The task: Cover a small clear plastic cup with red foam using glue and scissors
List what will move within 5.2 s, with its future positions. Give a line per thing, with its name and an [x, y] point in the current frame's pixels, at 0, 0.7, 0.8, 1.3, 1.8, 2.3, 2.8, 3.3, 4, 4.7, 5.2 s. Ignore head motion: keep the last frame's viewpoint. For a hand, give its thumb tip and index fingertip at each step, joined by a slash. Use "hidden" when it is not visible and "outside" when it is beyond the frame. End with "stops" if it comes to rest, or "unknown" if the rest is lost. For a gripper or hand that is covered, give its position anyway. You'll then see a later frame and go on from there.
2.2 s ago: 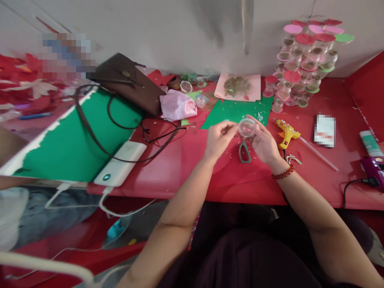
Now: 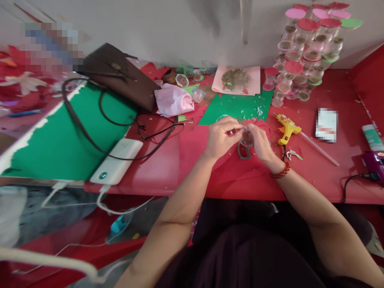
small clear plastic cup: [247, 136] [247, 137] [247, 137] [247, 137] [245, 139] [247, 138] [249, 135] [248, 132] [232, 116] [220, 106] [219, 109]
gray-handled scissors: [243, 148] [243, 148] [243, 148] [243, 148] [243, 148] [243, 148] [243, 148] [243, 148] [243, 148] [244, 135] [248, 119]
left hand: [244, 129]/[245, 132] [245, 131]/[247, 132] [244, 132]/[247, 134] [247, 127]/[247, 131] [243, 128]/[242, 133] [243, 128]/[241, 132] [242, 123]/[237, 123] [238, 118]/[232, 121] [238, 123]/[229, 110] [222, 115]/[217, 101] [222, 116]/[216, 103]
right hand: [250, 122]/[247, 138] [249, 124]/[247, 138] [249, 124]/[247, 138] [251, 120]/[248, 137] [249, 123]/[247, 139] [251, 119]/[249, 137] [254, 117]/[248, 135] [255, 119]/[243, 128] [243, 128]/[245, 127] [248, 140]/[251, 135] [243, 132]/[248, 118]

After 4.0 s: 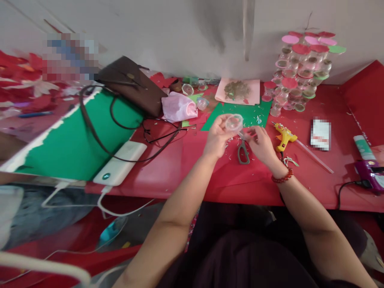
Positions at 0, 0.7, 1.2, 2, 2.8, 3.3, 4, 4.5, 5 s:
small clear plastic cup: [233, 124] [222, 115] [222, 117] [227, 126] [226, 126] stops
gray-handled scissors: [243, 146] [245, 140] [250, 127] [243, 134] [242, 134] [241, 134] [241, 135] [242, 135] [249, 130]
left hand: [239, 130]/[231, 118] [224, 122]/[220, 110] [224, 124]/[219, 112] [236, 132]/[228, 122] [235, 132]/[226, 125] [234, 132]/[225, 121] [233, 132]/[225, 123] [232, 132]/[226, 123] [230, 133]/[224, 120]
right hand: [243, 135]/[245, 134] [247, 146]/[251, 142] [243, 139]/[248, 126] [243, 144]/[243, 132] [244, 144]/[243, 129] [244, 144]/[242, 129] [244, 145]/[242, 131] [244, 146]/[242, 132] [248, 138]/[249, 130]

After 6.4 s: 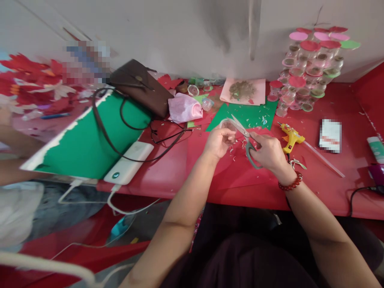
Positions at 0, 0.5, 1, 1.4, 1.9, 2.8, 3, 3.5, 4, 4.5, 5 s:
small clear plastic cup: [228, 126] [228, 126] [227, 125] [228, 125] [226, 128] [241, 135] [241, 135] [243, 136] [244, 137] [245, 140] [240, 132]
gray-handled scissors: [247, 135] [247, 136] [248, 132] [248, 133] [253, 133] [254, 144] stops
left hand: [234, 134]/[229, 126] [232, 134]/[227, 126] [233, 134]/[225, 127] [232, 134]/[228, 125] [236, 124]/[228, 126] [234, 113]/[241, 129] [232, 113]/[244, 131] [230, 115]/[246, 132] [230, 116]/[245, 132] [239, 116]/[247, 138] [230, 115]/[243, 128]
right hand: [251, 145]/[247, 134] [251, 144]/[247, 133] [251, 144]/[250, 129] [254, 142]/[250, 131] [255, 141]/[255, 135] [254, 128]/[255, 140] [256, 128]/[256, 136] [255, 131]/[253, 134] [254, 136]/[252, 139] [259, 133]/[259, 135] [252, 130]/[256, 137]

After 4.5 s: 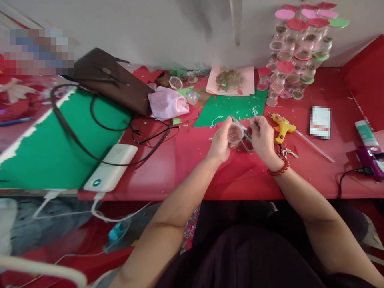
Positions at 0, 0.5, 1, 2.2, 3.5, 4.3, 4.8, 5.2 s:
small clear plastic cup: [235, 134] [229, 125] [237, 124] [239, 133] [242, 129] [241, 133] [241, 131] [244, 131]
left hand: [226, 108]/[237, 131] [216, 107]/[232, 120] [234, 117]/[237, 119] [234, 127]/[237, 134] [222, 118]/[224, 125] [235, 127]/[238, 131] [229, 116]/[230, 127] [253, 137]/[251, 122]
right hand: [250, 125]/[249, 127] [242, 122]/[246, 130] [245, 123]/[241, 119] [242, 132]/[233, 128] [248, 126]/[239, 121] [243, 131]/[236, 125] [245, 126]/[242, 128] [250, 120]/[246, 129]

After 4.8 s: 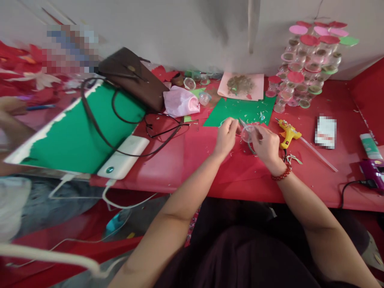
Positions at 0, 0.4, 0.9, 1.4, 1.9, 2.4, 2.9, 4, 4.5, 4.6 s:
small clear plastic cup: [248, 134] [252, 133] [224, 124] [219, 121] [227, 124] [236, 121] [239, 122] [239, 122] [237, 121] [236, 121]
yellow hot glue gun: [290, 133] [290, 133] [288, 130] [294, 127] [296, 120] [278, 116] [268, 125] stops
left hand: [239, 118]/[239, 129] [260, 140]/[259, 126] [221, 108]/[224, 120] [226, 118]/[219, 117] [220, 104]/[230, 119] [225, 110]/[233, 112] [232, 119]/[237, 115] [232, 121]/[237, 115] [229, 119]/[235, 112] [229, 119]/[234, 112]
right hand: [253, 129]/[249, 131] [258, 124]/[253, 132] [282, 132]/[290, 137] [288, 134]/[293, 136] [283, 121]/[290, 124] [267, 125]/[266, 126] [261, 133]/[257, 137] [260, 132]/[258, 137] stops

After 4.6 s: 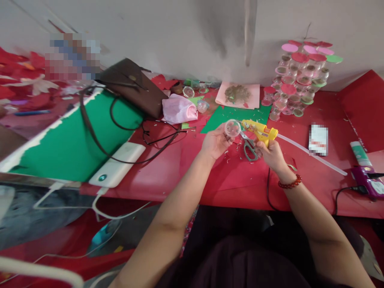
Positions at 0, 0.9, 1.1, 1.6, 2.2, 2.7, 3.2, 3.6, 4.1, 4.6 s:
small clear plastic cup: [232, 129] [229, 127] [227, 126] [226, 125] [225, 124] [224, 123] [224, 123] [224, 122] [224, 123] [227, 123]
yellow hot glue gun: [263, 132] [263, 133] [263, 133] [262, 133] [259, 134] [258, 136] [257, 136] [255, 138] stops
left hand: [225, 127]/[231, 120] [221, 123]/[228, 117] [220, 124]/[227, 117] [218, 122]/[224, 116] [217, 121]/[224, 115] [216, 119]/[222, 115] [216, 119]/[222, 113] [216, 119]/[222, 114] [217, 119]/[221, 115] [219, 120]/[223, 117]
right hand: [256, 140]/[256, 146] [255, 140]/[255, 146] [254, 140]/[255, 146] [254, 141]/[256, 148] [252, 142]/[253, 147] [250, 144]/[250, 147] [249, 145]/[248, 145] [246, 147]/[247, 146] stops

